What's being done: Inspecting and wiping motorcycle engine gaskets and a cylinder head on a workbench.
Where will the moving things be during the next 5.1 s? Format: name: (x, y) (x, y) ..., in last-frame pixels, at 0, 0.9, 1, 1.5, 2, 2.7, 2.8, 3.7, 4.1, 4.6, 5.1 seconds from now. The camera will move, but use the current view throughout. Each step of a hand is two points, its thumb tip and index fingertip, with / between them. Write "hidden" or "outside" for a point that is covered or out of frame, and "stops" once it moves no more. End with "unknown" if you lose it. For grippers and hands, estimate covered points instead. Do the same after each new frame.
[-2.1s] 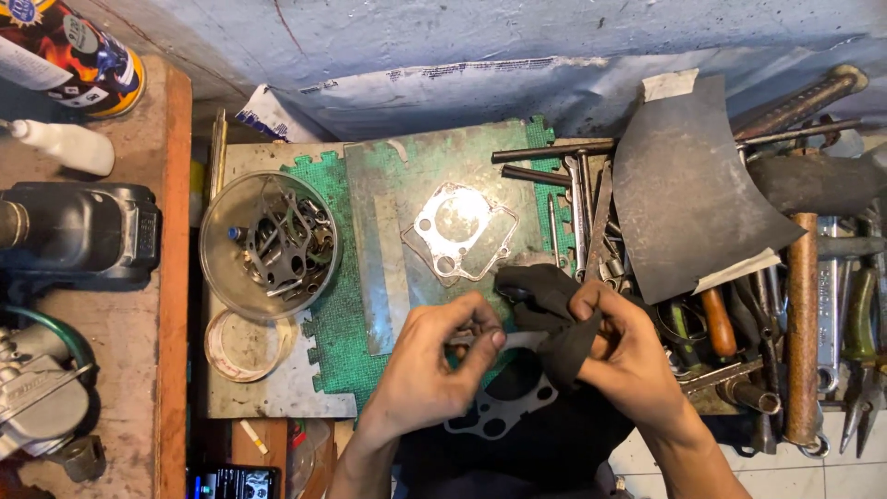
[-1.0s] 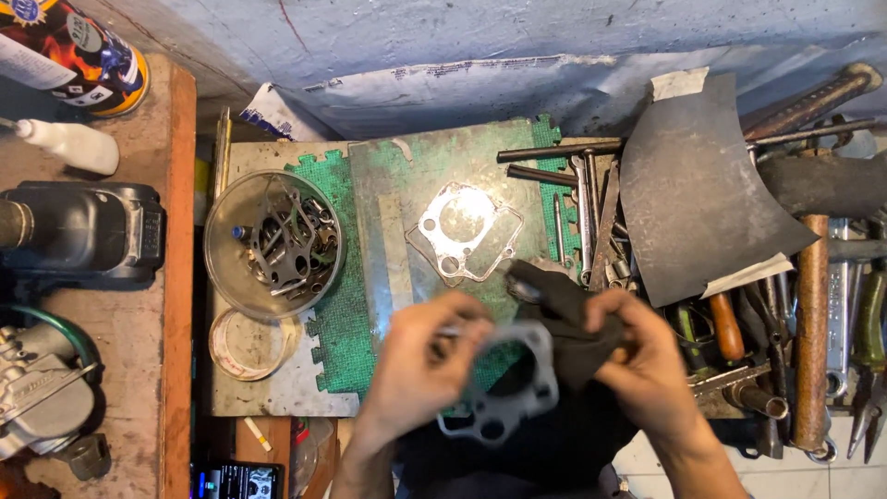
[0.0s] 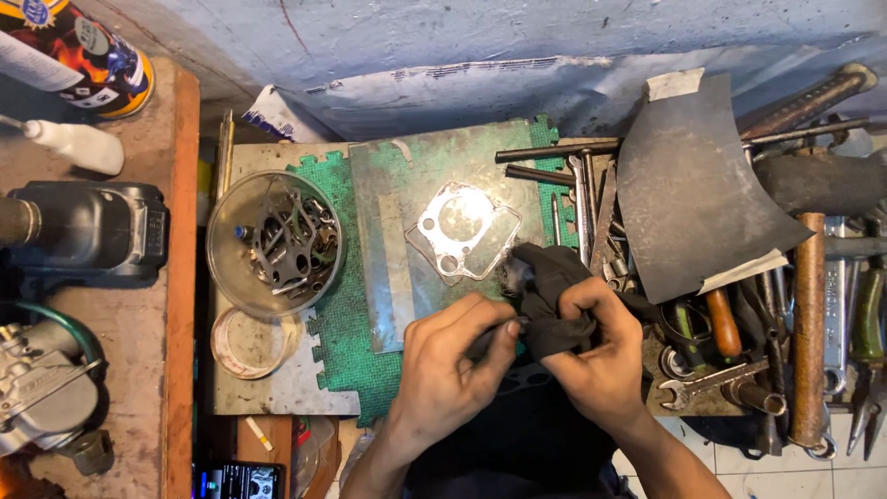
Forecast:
grey metal cylinder gasket: (510, 355) (470, 335) (478, 346) (514, 360) (509, 366) (504, 362) (501, 363) (512, 370) (511, 372) (438, 326) (508, 366)
black cloth: (554, 298) (588, 316) (590, 319) (561, 308) (565, 309) (573, 315) (567, 315) (557, 310) (556, 308) (568, 316) (541, 298)
left hand: (515, 326)/(509, 317) (454, 309)/(454, 301) (458, 308)/(458, 298) (520, 352)/(514, 337) (501, 349)/(500, 337) (482, 329)/(486, 324) (488, 334)/(493, 325) (507, 353)/(506, 333) (506, 350)/(507, 333) (421, 306)/(424, 300) (500, 328)/(495, 318)
right hand: (538, 336)/(569, 324) (592, 347)/(614, 325) (595, 331)/(629, 303) (536, 349)/(542, 326) (546, 345)/(548, 325) (564, 351)/(563, 335) (560, 347)/(560, 329) (545, 351)/(554, 348) (546, 349)/(559, 347) (581, 345)/(584, 328) (523, 338)/(530, 333)

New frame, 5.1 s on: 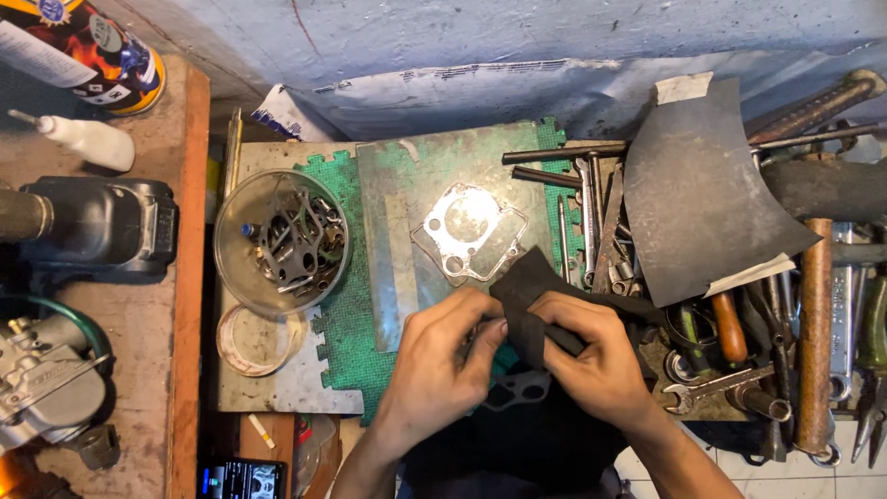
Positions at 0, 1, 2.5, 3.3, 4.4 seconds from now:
grey metal cylinder gasket: (510, 367) (516, 367) (513, 364) (507, 346) (497, 299)
black cloth: (543, 299) (558, 314) (557, 311) (561, 310) (751, 311)
left hand: (503, 328)/(497, 319) (509, 334)/(507, 325) (513, 338)/(507, 325) (490, 310)/(489, 305) (448, 295)/(452, 258)
right hand: (525, 339)/(532, 334) (551, 365)/(553, 350) (561, 353)/(559, 335) (578, 345)/(574, 328) (568, 312)/(572, 262)

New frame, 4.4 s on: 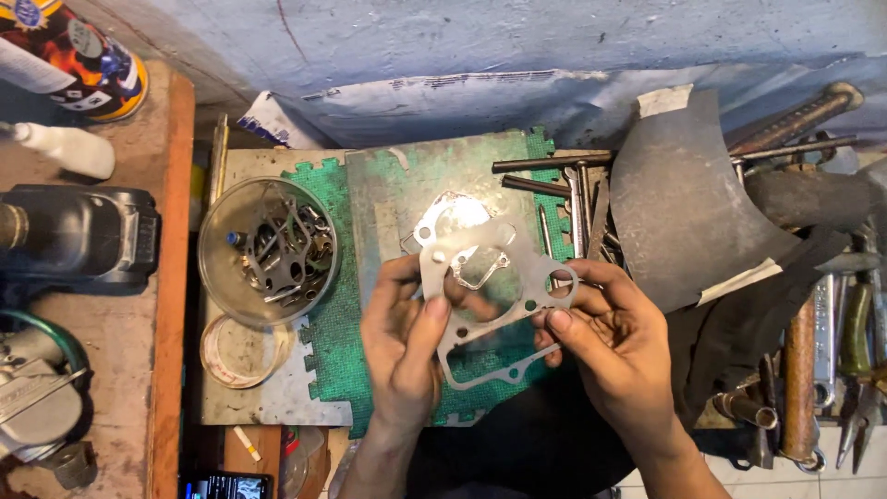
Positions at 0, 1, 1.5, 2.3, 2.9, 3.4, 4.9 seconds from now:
grey metal cylinder gasket: (492, 305) (477, 297) (458, 278) (523, 314) (519, 298) (506, 286) (513, 297)
black cloth: (741, 319) (741, 319) (689, 392) (589, 334) (591, 328) (594, 310) (587, 338)
left hand: (444, 300)/(448, 264) (452, 322)/(481, 318) (453, 304)/(485, 268) (522, 345)/(543, 310) (514, 335)/(541, 297) (504, 321)/(532, 294) (511, 338)/(536, 308)
right hand: (563, 319)/(567, 269) (693, 275)/(754, 255) (810, 322)/(829, 314) (575, 315)/(607, 300) (581, 290)/(614, 289) (562, 306)/(585, 299) (583, 312)/(583, 293)

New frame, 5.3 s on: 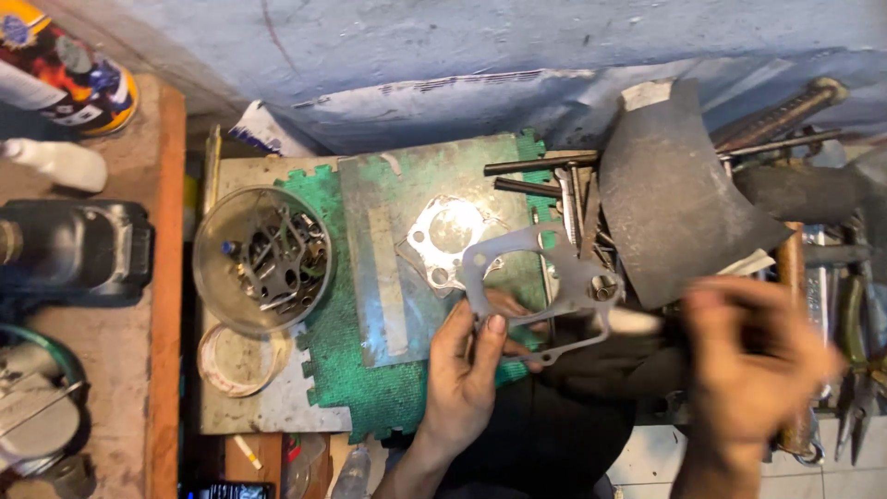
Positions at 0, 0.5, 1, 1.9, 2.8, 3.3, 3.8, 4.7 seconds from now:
grey metal cylinder gasket: (536, 294) (469, 280) (503, 300) (507, 298) (493, 317) (486, 297) (504, 301) (475, 285)
black cloth: (651, 353) (703, 281) stops
left hand: (493, 317)/(516, 305) (430, 313)/(435, 299) (458, 324)/(466, 309) (430, 324)/(492, 293) (500, 346)/(474, 310) (483, 334)/(449, 294) (497, 336)/(462, 294) (458, 305)/(422, 255)
right hand: (669, 296)/(680, 289) (610, 286)/(627, 265) (575, 299)/(584, 286) (574, 299)/(583, 294) (525, 327)/(529, 278) (528, 323)/(561, 228) (530, 329)/(544, 243) (558, 300)/(566, 265)

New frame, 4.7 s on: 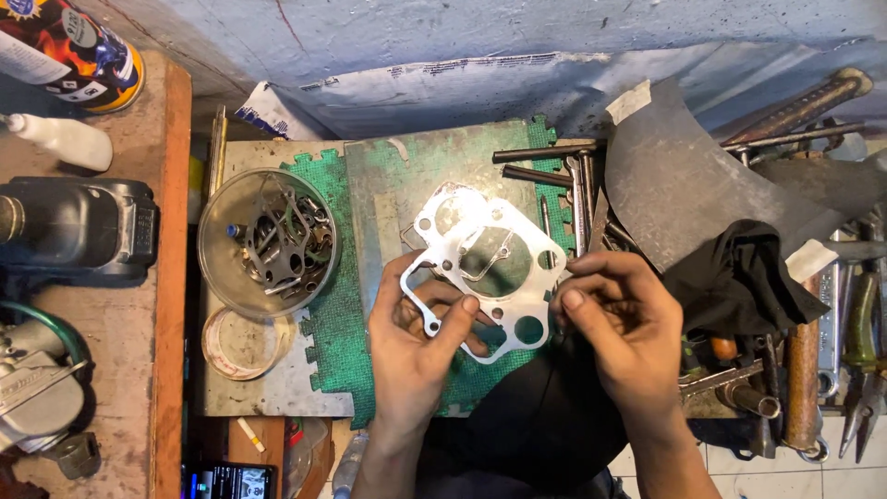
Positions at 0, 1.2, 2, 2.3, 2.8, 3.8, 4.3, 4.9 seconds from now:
grey metal cylinder gasket: (488, 281) (487, 317) (511, 314) (506, 314) (518, 310) (605, 227) (602, 236) (588, 278)
shiny metal cylinder gasket: (453, 219) (453, 219) (453, 219) (453, 219) (453, 219) (453, 219) (474, 226) (459, 252)
left hand: (471, 301)/(435, 249) (481, 308)/(467, 281) (483, 315)/(487, 298) (485, 313)/(483, 298) (489, 314)/(495, 304) (442, 263)/(409, 210) (501, 261)/(457, 201) (398, 230)/(417, 233)
right hand: (572, 300)/(581, 265) (537, 315)/(550, 285) (564, 309)/(575, 276) (548, 318)/(562, 289) (563, 296)/(571, 268) (641, 269)/(666, 258) (642, 270)/(657, 249) (636, 267)/(656, 240)

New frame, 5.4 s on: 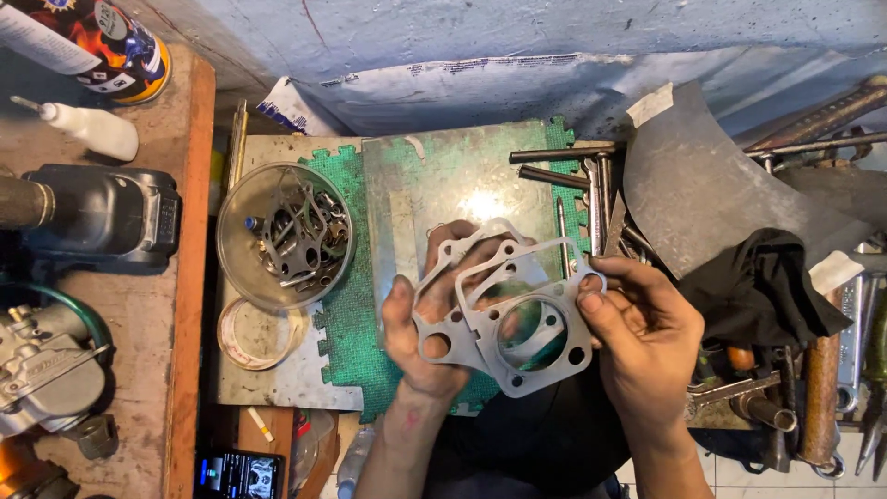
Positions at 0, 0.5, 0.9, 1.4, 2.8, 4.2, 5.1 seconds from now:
grey metal cylinder gasket: (527, 319) (497, 298) (517, 301) (489, 305) (501, 300) (465, 374) (312, 350)
shiny metal cylinder gasket: (468, 284) (483, 287) (500, 284) (474, 285) (491, 294) (461, 370) (302, 347)
black cloth: (762, 288) (762, 288) (762, 288) (762, 288) (762, 288) (687, 308) (621, 267)
left hand: (403, 276)/(480, 229) (408, 297)/(474, 211) (416, 293)/(501, 228) (393, 278)/(481, 223) (402, 303)/(479, 214) (418, 405)/(489, 335) (255, 397)/(287, 295)
right hand: (592, 295)/(603, 261) (601, 348)/(627, 321) (482, 391)/(475, 367) (501, 382)/(538, 304) (498, 366)/(567, 318) (640, 388)/(665, 377) (455, 282)/(450, 245)

